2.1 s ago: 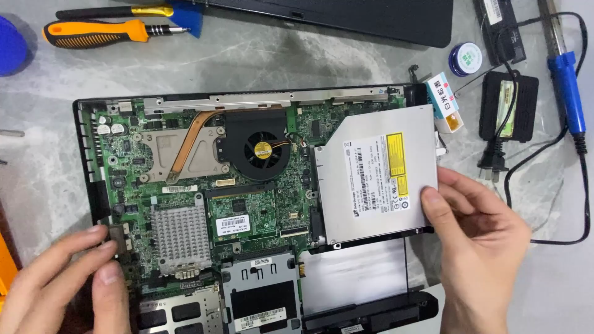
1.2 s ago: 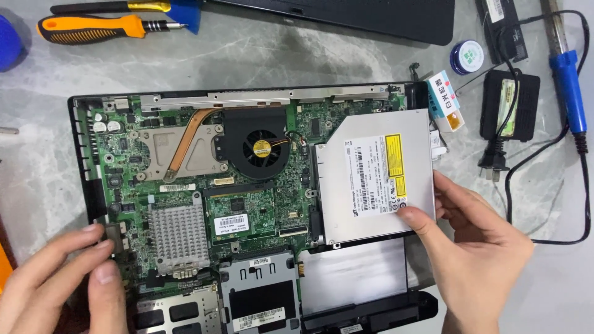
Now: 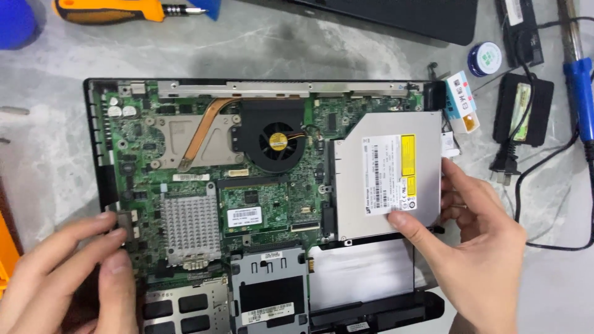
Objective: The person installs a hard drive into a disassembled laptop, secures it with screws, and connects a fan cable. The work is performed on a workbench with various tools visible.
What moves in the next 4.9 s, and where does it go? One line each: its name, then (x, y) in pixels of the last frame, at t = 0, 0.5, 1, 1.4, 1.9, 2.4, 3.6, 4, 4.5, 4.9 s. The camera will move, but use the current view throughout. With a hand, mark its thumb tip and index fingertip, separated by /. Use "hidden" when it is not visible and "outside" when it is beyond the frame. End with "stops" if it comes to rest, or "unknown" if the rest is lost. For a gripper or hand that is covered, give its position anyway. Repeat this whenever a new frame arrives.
silver optical drive: (388, 174) (388, 176) (372, 177) (384, 177) (383, 179) (381, 178) (384, 177) (393, 176) (386, 172) (379, 169)
left hand: (112, 241)/(123, 230) (118, 248)/(129, 234) (133, 258)/(145, 242) (159, 280)/(168, 247) (282, 286)/(287, 260) (322, 294)/(332, 250) outside/(349, 244) (399, 270)/(431, 216) (379, 256)/(435, 220) (365, 251)/(418, 217)
right hand: (397, 216)/(447, 160) (397, 221)/(443, 168) (356, 244)/(432, 164) (346, 231)/(435, 152) (349, 230)/(414, 159) (348, 226)/(409, 161) (426, 223)/(446, 182) (455, 253)/(460, 213) (444, 242)/(452, 223) (434, 240)/(446, 214)

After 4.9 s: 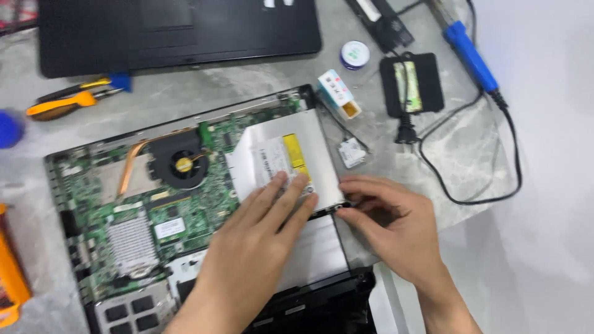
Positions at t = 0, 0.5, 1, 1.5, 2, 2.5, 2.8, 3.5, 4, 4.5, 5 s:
small white and blue rosin box: (339, 95) (339, 95) (338, 98) (345, 101) outside outside stops
left hand: (284, 236)/(315, 196) (288, 232)/(310, 198) (281, 234)/(309, 200) (284, 237)/(310, 200) (288, 241)/(313, 201) (287, 235)/(307, 198) (287, 233)/(303, 201) (282, 234)/(305, 195) (278, 266)/(288, 236) outside outside
right hand: (335, 212)/(339, 188) (338, 205)/(339, 177) (354, 127)/(314, 74) (352, 127)/(325, 88) outside unknown

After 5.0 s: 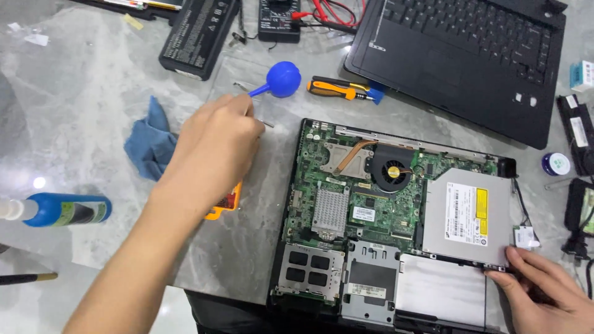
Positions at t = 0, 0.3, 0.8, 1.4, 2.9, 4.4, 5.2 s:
orange and black screwdriver: (337, 90) (337, 90) (337, 90) (337, 90) (311, 85) outside outside
left hand: (241, 139)/(236, 145) (251, 135)/(252, 133) (296, 157)/(297, 160) outside (267, 291)/(269, 312) (406, 316)/(419, 320) (409, 317)/(420, 317)
right hand: (490, 268)/(511, 251) (493, 272)/(515, 254) (503, 273)/(523, 256) outside (331, 98)/(325, 97) outside outside

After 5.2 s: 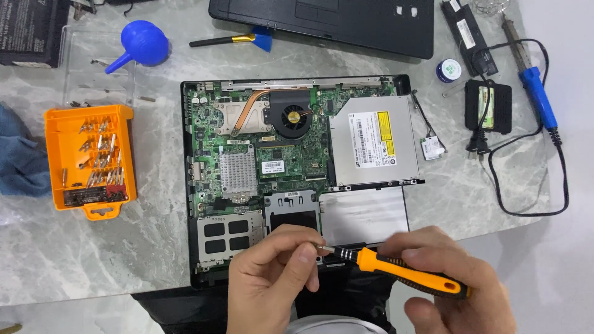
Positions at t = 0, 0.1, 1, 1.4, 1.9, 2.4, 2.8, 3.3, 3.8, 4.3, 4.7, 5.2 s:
orange and black screwdriver: (397, 268) (400, 272) (390, 261) (392, 260) (391, 260) (403, 253) (390, 144) (365, 131) (362, 129) (364, 130) (381, 123) (371, 122)
tiny screw: (318, 246) (321, 248) (316, 240) (318, 239) (319, 239) (327, 232) (333, 145) (323, 135) (321, 135) (322, 135) (325, 136) (329, 137)
left hand: (311, 246)/(324, 243) (314, 247)/(327, 243) (308, 238)/(322, 233) (311, 238)/(323, 235) (310, 238)/(324, 235) (307, 237)/(322, 228) (208, 205)/(214, 196) (198, 213)/(204, 207) (200, 208)/(206, 202) (201, 207)/(205, 199) (230, 191)/(234, 178) (326, 150)/(332, 137)
right hand: (413, 298)/(412, 256) (414, 290)/(415, 257) (397, 271)/(399, 252) (398, 270)/(400, 252) (397, 272)/(400, 252) (409, 261)/(417, 241) (391, 149)/(391, 133) (359, 137)/(360, 121) (357, 136)/(356, 124) (359, 136)/(358, 124) (384, 109)/(376, 113) (377, 101)/(376, 116)

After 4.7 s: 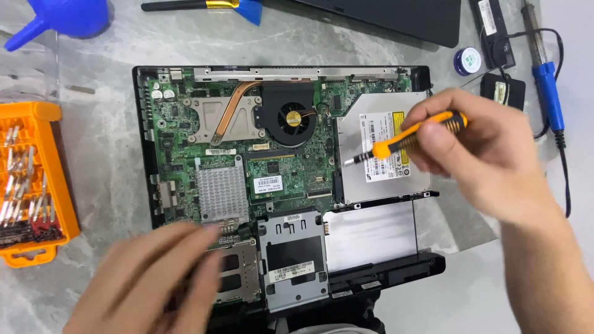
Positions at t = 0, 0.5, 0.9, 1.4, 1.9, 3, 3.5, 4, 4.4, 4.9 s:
orange and black screwdriver: (407, 139) (393, 133) (394, 132) (418, 120) (419, 121) (415, 122) (417, 122) (411, 138) stops
tiny screw: (338, 158) (342, 157) (344, 156) (354, 142) hidden hidden hidden (348, 155) (350, 158) (357, 156)
left hand: (216, 247)/(221, 226) (335, 171)/(342, 154) (343, 163)/(346, 156) (342, 155)/(355, 148) (315, 148)/(344, 152) (330, 152)/(344, 162) (303, 156)/(336, 164) (330, 153)/(341, 160) (337, 156)/(347, 159) (344, 158)/(357, 160)
right hand: (421, 130)/(407, 131) (403, 111)/(399, 130) (399, 113)/(394, 127) (438, 95)/(424, 111) (437, 97)/(426, 112) (432, 98)/(422, 111) (433, 99)/(423, 112) (409, 123)/(406, 128) (402, 129)/(399, 131) (413, 123)/(405, 128)

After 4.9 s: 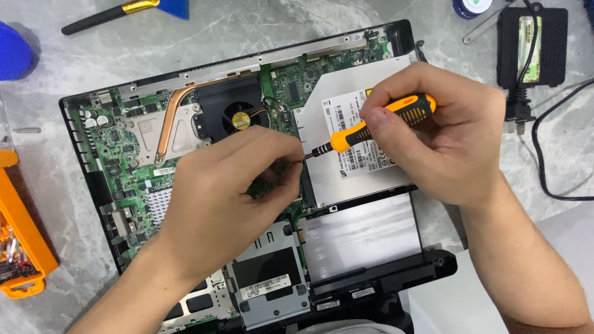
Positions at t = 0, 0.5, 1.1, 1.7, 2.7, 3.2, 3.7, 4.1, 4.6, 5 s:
orange and black screwdriver: (372, 127) (377, 132) (377, 115) (380, 107) (368, 107) (364, 109) (360, 112) (343, 148) (324, 152) (323, 151)
tiny screw: (304, 158) (298, 166) (286, 149) (283, 140) (276, 136) (275, 135) (279, 132) (280, 176) (271, 172) (270, 169)
left hand: (292, 162)/(300, 165) (299, 176)/(308, 160) (278, 151)/(296, 145) (268, 148)/(267, 94) (269, 149)/(270, 103) (267, 143)/(272, 103) (265, 148)/(272, 94) (237, 151)/(252, 128) stops
right hand: (372, 106)/(367, 112) (385, 104)/(375, 114) (387, 85)/(379, 92) (402, 75)/(387, 77) (384, 79)/(375, 79) (375, 84)/(369, 85) (370, 94)/(366, 89) (331, 152)/(334, 139) (312, 157)/(315, 146) (310, 157)/(315, 139)

